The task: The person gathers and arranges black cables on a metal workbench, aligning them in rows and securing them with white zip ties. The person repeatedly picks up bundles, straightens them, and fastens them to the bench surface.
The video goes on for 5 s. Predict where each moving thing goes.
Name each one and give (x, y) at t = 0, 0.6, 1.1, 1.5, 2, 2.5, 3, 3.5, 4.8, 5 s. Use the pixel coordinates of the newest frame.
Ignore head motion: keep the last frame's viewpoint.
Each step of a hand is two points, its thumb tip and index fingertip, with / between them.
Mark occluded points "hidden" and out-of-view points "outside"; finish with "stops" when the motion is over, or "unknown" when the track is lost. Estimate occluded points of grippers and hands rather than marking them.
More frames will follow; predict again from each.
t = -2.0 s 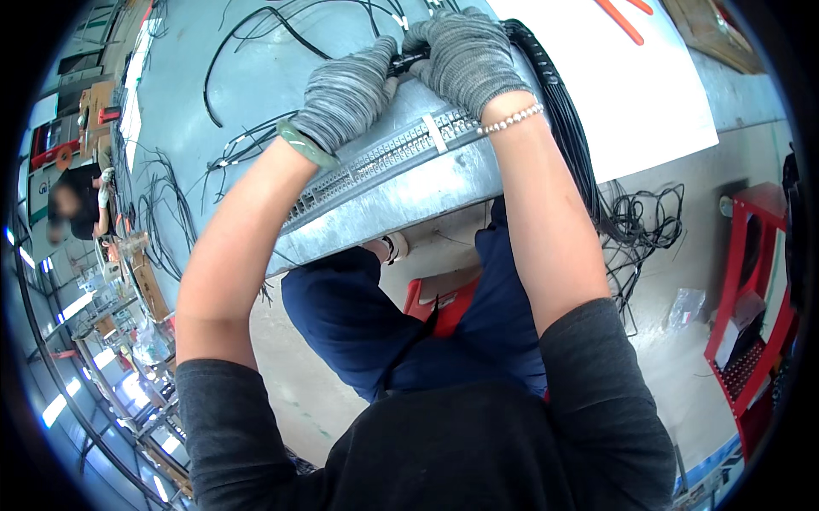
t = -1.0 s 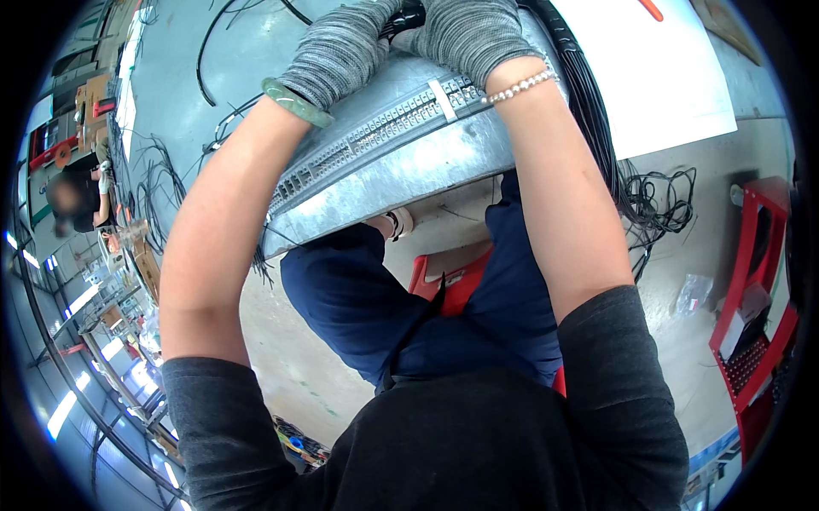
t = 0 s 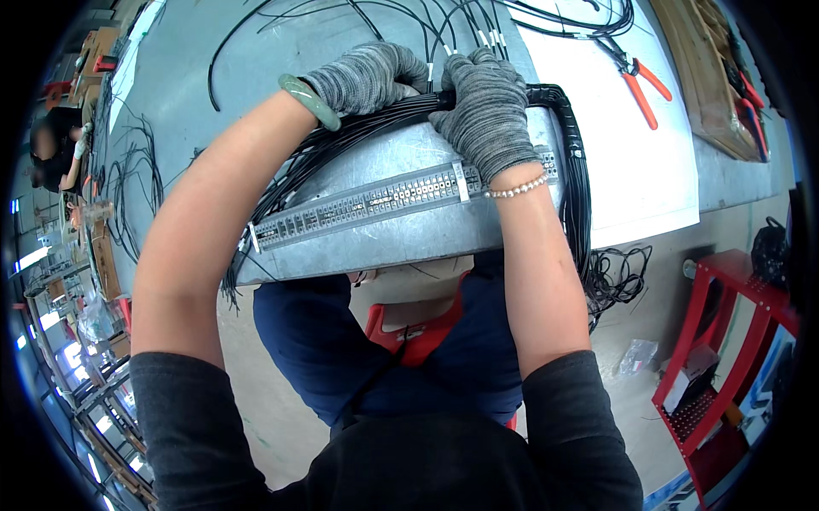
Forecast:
large black cable bundle: (422, 105) (436, 103) (434, 113) (446, 111) (443, 113) (444, 108) (446, 107) (456, 112) (449, 111) (447, 116)
black spiral wrap strip: (358, 10) (332, 33) (310, 18) stops
pair of black wires with white labels: (429, 51) (429, 51) (431, 57) (435, 52) (432, 45) (440, 37) (436, 40) (432, 43) (429, 37) (436, 42)
left hand: (413, 97)/(414, 86) (433, 92)/(414, 87) (427, 120)/(415, 104) (431, 121)/(424, 103) (440, 126)/(428, 90) (432, 123)/(417, 101) (427, 131)/(421, 109) (438, 140)/(429, 119) (440, 143)/(429, 100) (435, 133)/(428, 101)
right hand: (438, 117)/(449, 79) (440, 115)/(450, 80) (440, 70)/(441, 63) (435, 74)/(427, 71) (418, 53)/(430, 73) (428, 37)/(437, 68) (428, 53)/(427, 61) (427, 52)/(437, 64) (429, 40)/(429, 72) (434, 55)/(441, 62)

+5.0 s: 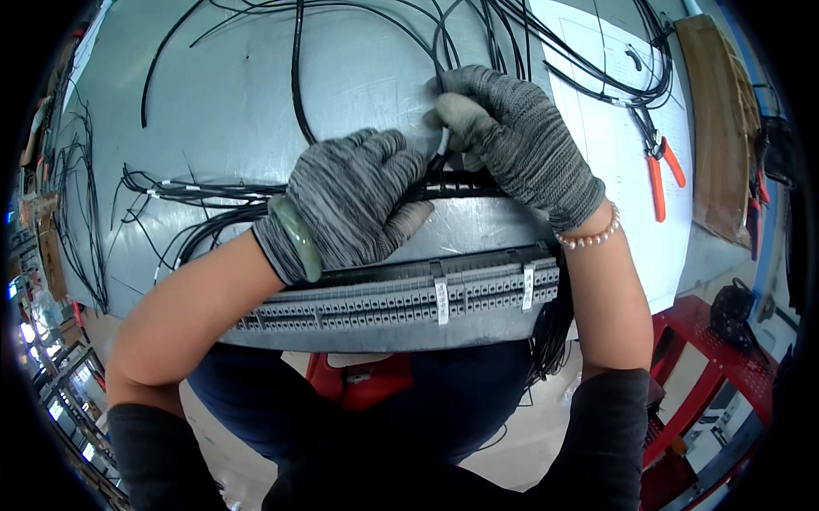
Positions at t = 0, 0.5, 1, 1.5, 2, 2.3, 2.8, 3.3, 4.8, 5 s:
large black cable bundle: (435, 188) (419, 186) (414, 179) (427, 178) (431, 198) (447, 199) (438, 174) (423, 200) (409, 171) (404, 167)
black spiral wrap strip: (299, 19) (299, 19) (299, 19) (248, 37) (241, 11) (251, 21) (242, 60) (200, 149) (321, 397) (329, 398)
left hand: (415, 208)/(414, 163) (404, 157)/(386, 163) (431, 154)/(407, 154) (416, 175)/(399, 173) (404, 211)/(392, 184) (418, 215)/(409, 182) (420, 184)/(404, 159) (395, 233)/(384, 217) (386, 191)/(399, 165) (388, 199)/(402, 169)
right hand: (438, 105)/(443, 109) (448, 194)/(448, 172) (419, 195)/(440, 160) (437, 196)/(449, 164) (458, 213)/(461, 183) (449, 205)/(450, 178) (423, 190)/(437, 164) (432, 168)/(415, 142) (414, 229)/(422, 210) (420, 234)/(422, 219)

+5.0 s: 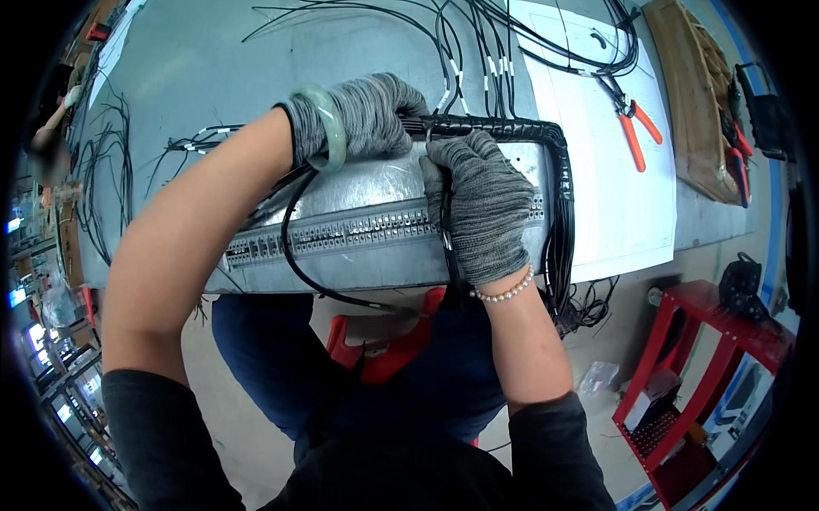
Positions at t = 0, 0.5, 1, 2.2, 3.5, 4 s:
large black cable bundle: (417, 125) (428, 123) (426, 127) (447, 162) (435, 151) (406, 146)
black spiral wrap strip: (352, 301) (376, 264) (377, 253) stops
pair of black wires with white labels: (443, 57) (443, 57) (443, 57) (416, 67) (432, 64) (398, 40)
left hand: (406, 147)/(416, 130) (424, 146)/(410, 124) (430, 147)/(421, 128) (425, 190)/(425, 155) (446, 167)/(436, 153) (421, 168)/(423, 143)
right hand: (431, 164)/(432, 156) (450, 138)/(457, 113) (445, 140)/(450, 117) (452, 136)/(448, 117) (443, 102)/(443, 114) (424, 101)/(420, 106)

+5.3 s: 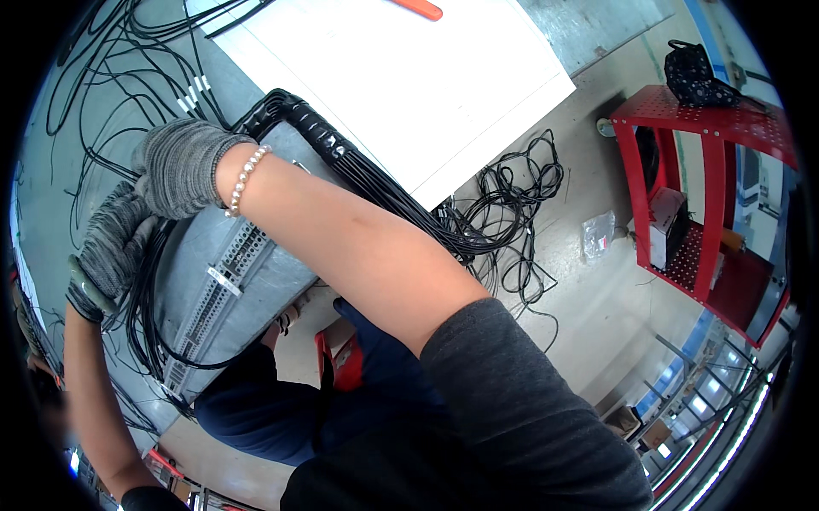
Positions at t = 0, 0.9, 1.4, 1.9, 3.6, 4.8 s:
large black cable bundle: (160, 224) (171, 254) (174, 253) (166, 255) (156, 257) (166, 250)
black spiral wrap strip: (173, 355) (199, 350) (93, 243) (91, 202) stops
pair of black wires with white labels: (109, 164) (120, 138) stops
left hand: (147, 217)/(151, 196) (175, 231)/(170, 216) (74, 296)/(65, 265) unknown
right hand: (149, 195)/(163, 185) (174, 228)/(176, 205) (176, 216)/(178, 204) (176, 220)/(177, 207) (186, 215)/(191, 198) (171, 225)/(174, 203)

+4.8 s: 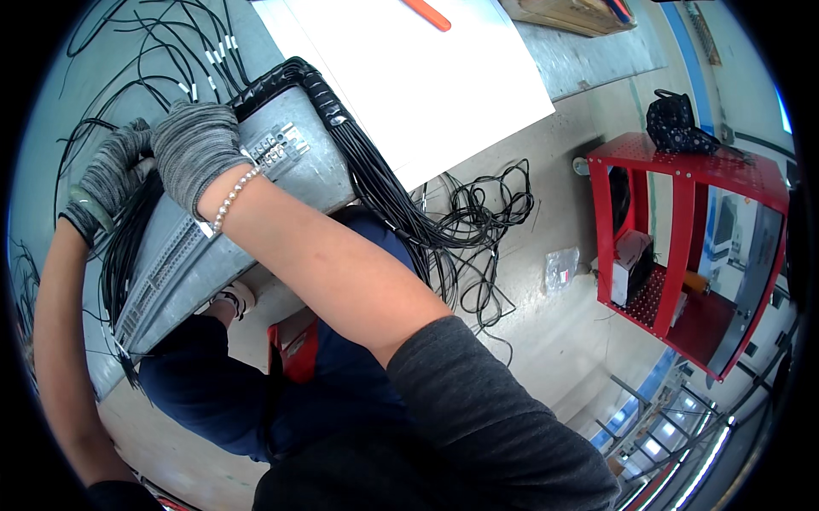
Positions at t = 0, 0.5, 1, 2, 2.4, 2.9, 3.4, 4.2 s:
large black cable bundle: (154, 185) (166, 178) (167, 172) (137, 214) (131, 189) (110, 222) (90, 260) (81, 270)
left hand: (155, 160)/(164, 138) (160, 159)/(159, 145) (90, 220)/(83, 185) (134, 345)/(106, 330) (104, 298)/(82, 282) (92, 324)/(78, 313) (65, 315)/(64, 309) (74, 300)/(78, 283)
right hand: (167, 161)/(174, 143) (181, 157)/(188, 137) (189, 151)/(187, 138) (223, 139)/(219, 113) (212, 128)/(215, 104) (205, 132)/(192, 102) (104, 297)/(93, 281) (89, 299)/(80, 280)

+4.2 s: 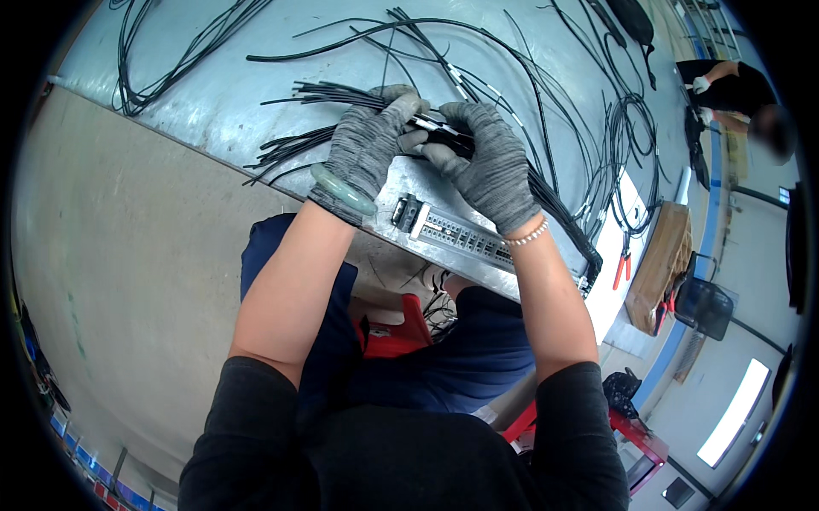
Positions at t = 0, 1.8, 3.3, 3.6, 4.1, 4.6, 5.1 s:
large black cable bundle: (531, 181) (527, 180) (514, 172) (511, 171) (507, 170) (520, 177) (505, 168)
single black wire with white label: (442, 128) (560, 152) hidden hidden hidden hidden hidden
single black wire with white label: hidden hidden (449, 102) (462, 101) (468, 101) (412, 110) (540, 159)
left hand: (415, 101)/(413, 94) (411, 105)/(411, 94) (416, 106)/(416, 95) (395, 87)/(411, 95) (407, 93)/(413, 94) (418, 132)/(411, 95) (394, 81)/(423, 94)
right hand: (437, 142)/(449, 119) (602, 99)/(585, 92) (434, 122)/(444, 114) (436, 116)/(444, 111) (436, 117)/(449, 104) (412, 122)/(423, 111) (527, 111)/(532, 110)

